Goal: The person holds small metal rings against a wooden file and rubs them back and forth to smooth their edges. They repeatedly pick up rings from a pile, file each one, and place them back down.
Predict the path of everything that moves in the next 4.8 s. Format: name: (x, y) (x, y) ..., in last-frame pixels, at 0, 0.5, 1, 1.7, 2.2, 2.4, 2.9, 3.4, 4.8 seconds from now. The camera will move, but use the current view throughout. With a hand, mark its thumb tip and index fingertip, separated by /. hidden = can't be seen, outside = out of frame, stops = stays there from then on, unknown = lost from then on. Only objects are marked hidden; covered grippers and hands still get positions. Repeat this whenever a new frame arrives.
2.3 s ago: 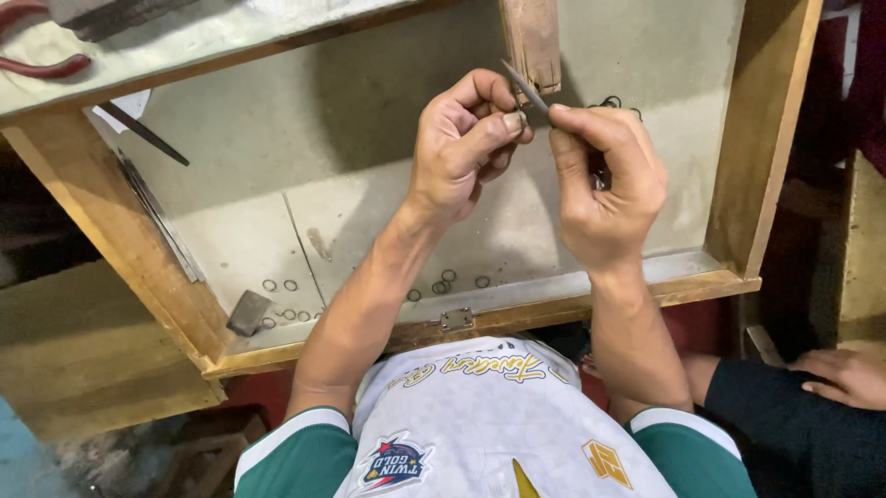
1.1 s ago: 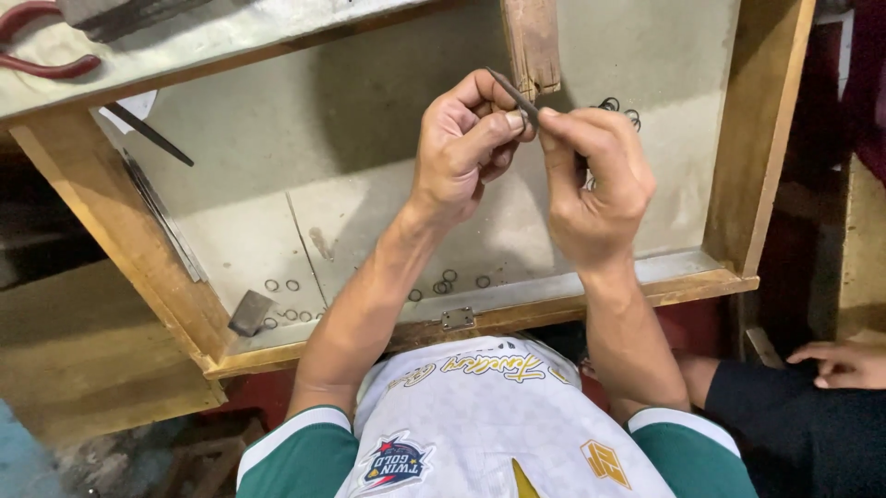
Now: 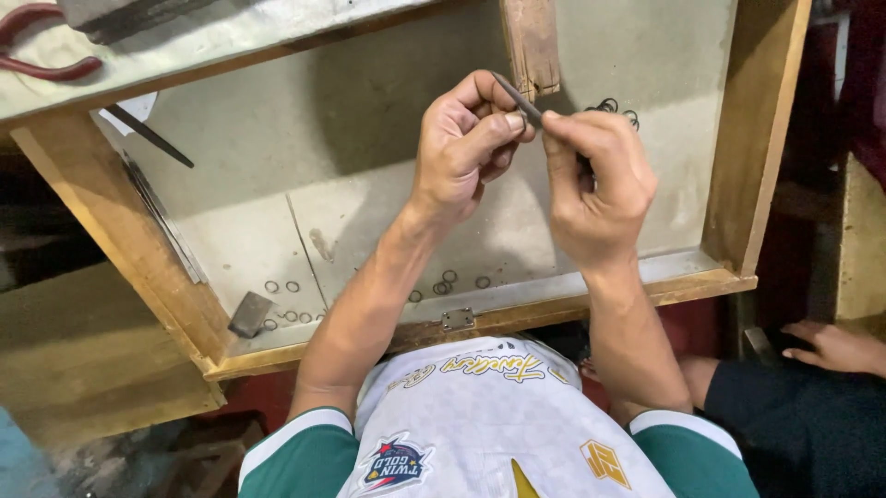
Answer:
small metal needle file: (525, 105) (557, 125) (573, 110) (574, 147) (559, 139) (565, 118) (555, 110) (552, 114) (517, 85)
small dark metal ring: (522, 119) (521, 116) (537, 168) (532, 158) (519, 150) (523, 133) (516, 120) (517, 120) (521, 112)
left hand: (519, 119)/(508, 112) (519, 114)/(508, 107) (537, 185)/(513, 156) (519, 158)/(520, 144) (519, 148)/(510, 139) (519, 132)/(510, 126) (510, 118)/(506, 115) (516, 117)/(503, 122) (517, 118)/(506, 120)
right hand: (553, 129)/(550, 121) (583, 154)/(581, 147) (552, 153)/(540, 151) (531, 169)/(542, 167) (515, 162)/(532, 167) (521, 145)/(535, 149) (519, 131)/(527, 134) (522, 133)/(529, 133) (544, 116)/(543, 103)

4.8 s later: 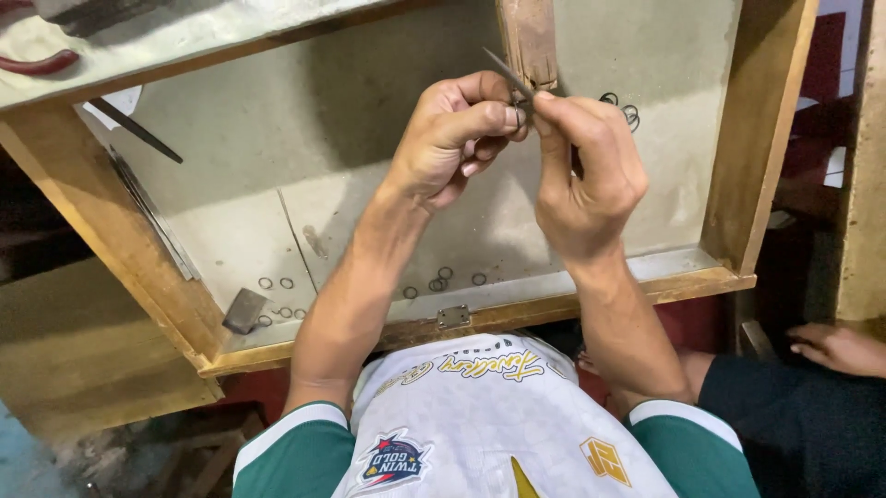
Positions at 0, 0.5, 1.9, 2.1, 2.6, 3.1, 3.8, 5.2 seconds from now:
small metal needle file: (516, 82) (519, 92) (531, 92) (535, 95) (516, 101) (530, 90) (576, 111) (550, 121)
right hand: (544, 114)/(543, 101) (545, 122)/(548, 111) (558, 122)/(561, 109) (560, 123)/(560, 114) (544, 128)/(545, 119) (563, 121)/(563, 111) (600, 136)/(597, 128) (575, 140)/(578, 140)

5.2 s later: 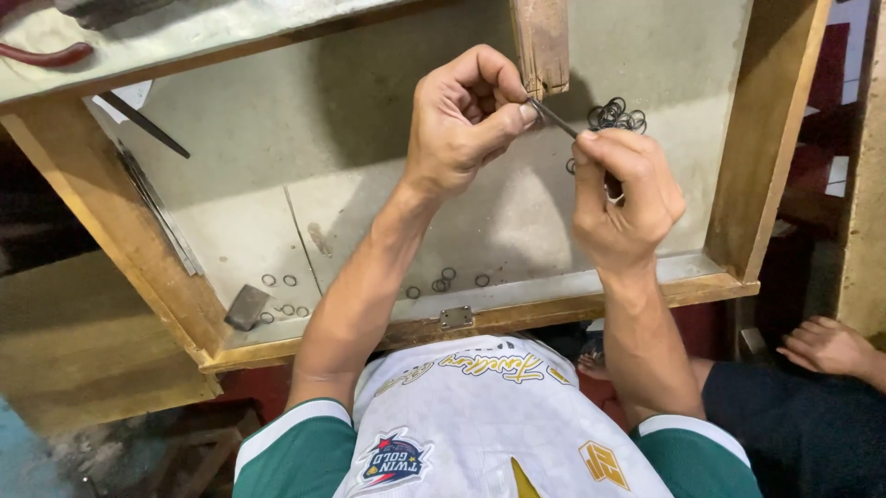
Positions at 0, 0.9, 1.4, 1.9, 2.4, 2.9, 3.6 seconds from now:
small metal needle file: (561, 123) (551, 110) (524, 94) (528, 98) (544, 110) (561, 104) (691, 113)
small dark metal ring: (532, 109) (528, 114) (528, 115) (531, 116) (528, 115) (529, 116) (490, 166)
left hand: (535, 108)/(513, 103) (528, 110)/(509, 105) (526, 114)/(516, 106) (522, 112)/(513, 107) (527, 111)/(515, 103) (528, 113)/(512, 104) (480, 163)/(492, 155)
right hand: (585, 142)/(588, 142) (587, 126)/(582, 126) (551, 119)/(557, 115) (551, 121)/(557, 116) (566, 127)/(568, 124) (585, 128)/(587, 122) (666, 131)/(684, 117)

